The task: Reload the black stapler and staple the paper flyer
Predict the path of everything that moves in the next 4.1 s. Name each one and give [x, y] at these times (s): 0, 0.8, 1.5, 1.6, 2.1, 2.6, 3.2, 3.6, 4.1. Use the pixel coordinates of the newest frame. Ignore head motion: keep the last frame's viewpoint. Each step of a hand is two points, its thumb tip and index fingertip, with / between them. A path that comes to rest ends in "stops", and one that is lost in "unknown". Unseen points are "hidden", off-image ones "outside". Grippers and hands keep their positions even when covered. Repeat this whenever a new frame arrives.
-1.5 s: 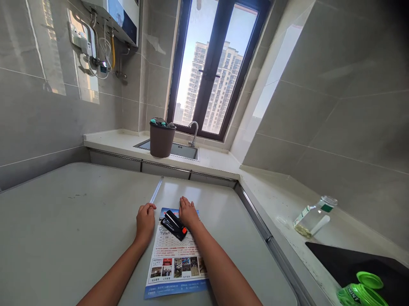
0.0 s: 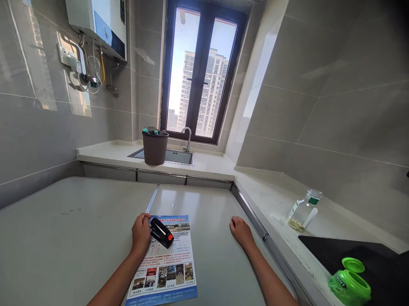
black stapler: [162, 232] [162, 232] [162, 232] [162, 232] [167, 229] [185, 228] [194, 227] [191, 231] [192, 233]
blue and white paper flyer: [165, 258] [165, 258] [165, 258] [165, 258] [172, 255] [190, 256] [194, 249] stops
left hand: [146, 218]/[150, 219] [147, 218]/[151, 219] [149, 218]/[153, 220] [149, 218]/[153, 220] [149, 218]/[153, 220] [174, 233]/[178, 231] [176, 235]/[178, 230] [176, 240]/[180, 231] [176, 241]/[179, 235]
right hand: [232, 221]/[232, 226] [233, 221]/[232, 226] [214, 223]/[212, 225] [192, 226]/[192, 225] [172, 239]/[169, 226] [187, 237]/[186, 226] [197, 232]/[196, 224] [194, 238]/[193, 229] [206, 237]/[194, 228]

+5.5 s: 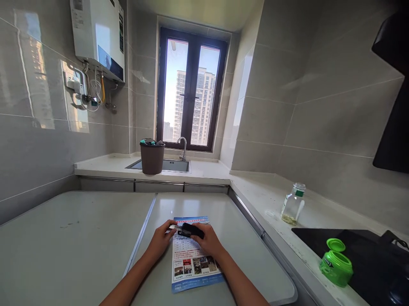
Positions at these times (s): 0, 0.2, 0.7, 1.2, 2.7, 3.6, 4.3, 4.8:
black stapler: [190, 231] [189, 231] [182, 232] [187, 226] [198, 240] stops
right hand: [192, 237]/[189, 227] [193, 238]/[187, 228] [188, 239]/[179, 238] [197, 232]/[190, 226] [179, 256]/[178, 248] [215, 210]/[213, 213] [213, 214]/[213, 212] unknown

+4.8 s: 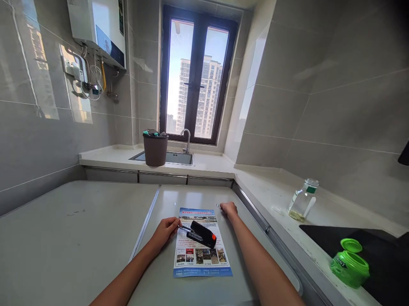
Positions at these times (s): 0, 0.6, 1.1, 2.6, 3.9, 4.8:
left hand: [181, 219]/[181, 228] [169, 214]/[169, 217] [173, 214]/[179, 208] [181, 221]/[187, 219] [186, 236]/[190, 233] [185, 234]/[187, 234]

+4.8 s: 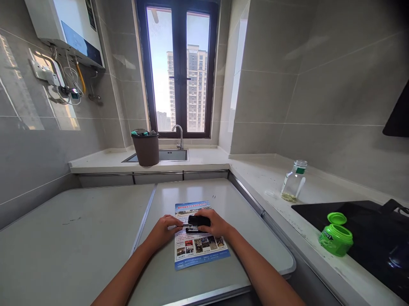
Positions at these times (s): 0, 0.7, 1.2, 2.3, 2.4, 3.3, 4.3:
black stapler: [198, 224] [195, 228] [196, 226] [219, 205] [218, 206] [213, 209] [208, 212]
left hand: [181, 228]/[183, 228] [183, 234]/[183, 229] [185, 232]/[184, 224] [179, 227]/[180, 216] stops
right hand: [198, 230]/[193, 218] [192, 238]/[188, 224] [192, 231]/[191, 219] [220, 206]/[214, 199] [219, 207]/[212, 201] [212, 212]/[205, 206] [209, 214]/[201, 209]

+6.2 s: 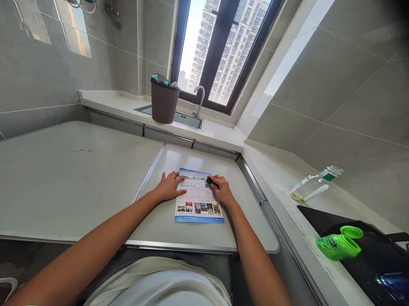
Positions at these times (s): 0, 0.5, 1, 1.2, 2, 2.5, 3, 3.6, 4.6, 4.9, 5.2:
black stapler: [211, 181] [209, 184] [211, 181] [214, 179] [223, 181] [211, 179] [194, 189] [219, 193] [219, 197] stops
blue and white paper flyer: [197, 194] [197, 194] [198, 195] [197, 195] [196, 196] [196, 196] [196, 196] [220, 200] [216, 201] stops
left hand: [185, 191]/[184, 179] [185, 191]/[184, 179] [185, 190]/[184, 179] [184, 190]/[183, 179] [184, 190]/[183, 179] [183, 189]/[183, 179] [177, 182]/[183, 179] [176, 180]/[182, 178] [168, 167]/[170, 169] stops
right hand: [212, 184]/[206, 177] [211, 187]/[203, 181] [212, 183]/[207, 176] [216, 182]/[211, 174] [225, 184]/[225, 178] [211, 180]/[212, 177] [195, 193]/[194, 188] [217, 197]/[216, 190] [220, 177]/[217, 174] stops

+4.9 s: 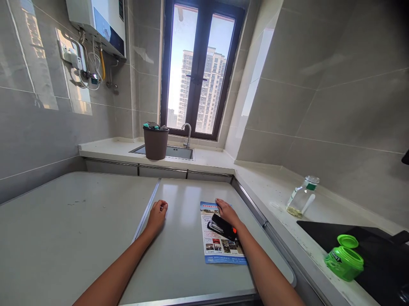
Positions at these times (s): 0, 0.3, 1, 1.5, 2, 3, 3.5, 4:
black stapler: [222, 228] [222, 228] [220, 224] [197, 225] [163, 229] stops
blue and white paper flyer: [220, 233] [220, 233] [218, 229] [196, 231] [163, 237] stops
left hand: [166, 204]/[167, 206] [167, 204]/[167, 207] [168, 206]/[168, 209] [162, 202]/[163, 205] [149, 200]/[151, 202] [152, 200]/[153, 204] stops
right hand: [219, 207]/[214, 201] [219, 208]/[214, 202] [220, 207]/[215, 197] [200, 208]/[194, 198] [171, 210]/[165, 198] [234, 208]/[230, 209] stops

